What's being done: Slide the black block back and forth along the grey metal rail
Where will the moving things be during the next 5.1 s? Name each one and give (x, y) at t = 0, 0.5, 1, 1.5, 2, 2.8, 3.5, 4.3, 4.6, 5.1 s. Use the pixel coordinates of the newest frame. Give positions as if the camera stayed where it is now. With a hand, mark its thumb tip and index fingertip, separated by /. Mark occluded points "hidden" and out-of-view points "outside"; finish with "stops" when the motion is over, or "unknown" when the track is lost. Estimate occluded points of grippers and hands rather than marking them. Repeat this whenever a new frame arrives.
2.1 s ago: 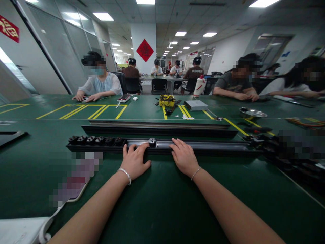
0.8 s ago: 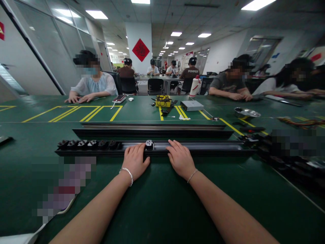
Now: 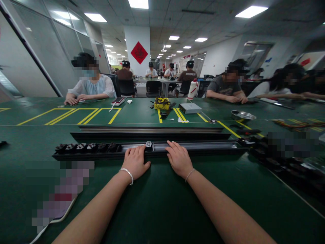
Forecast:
left hand: (149, 161)/(146, 146) (148, 155)/(146, 146) stops

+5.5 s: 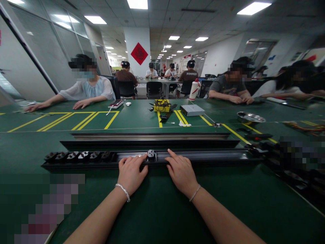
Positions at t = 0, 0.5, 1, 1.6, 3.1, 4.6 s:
left hand: (146, 165)/(147, 156) (146, 165)/(148, 156) (146, 165)/(148, 156) (146, 166)/(149, 156) (148, 167)/(151, 156) (151, 170)/(153, 156)

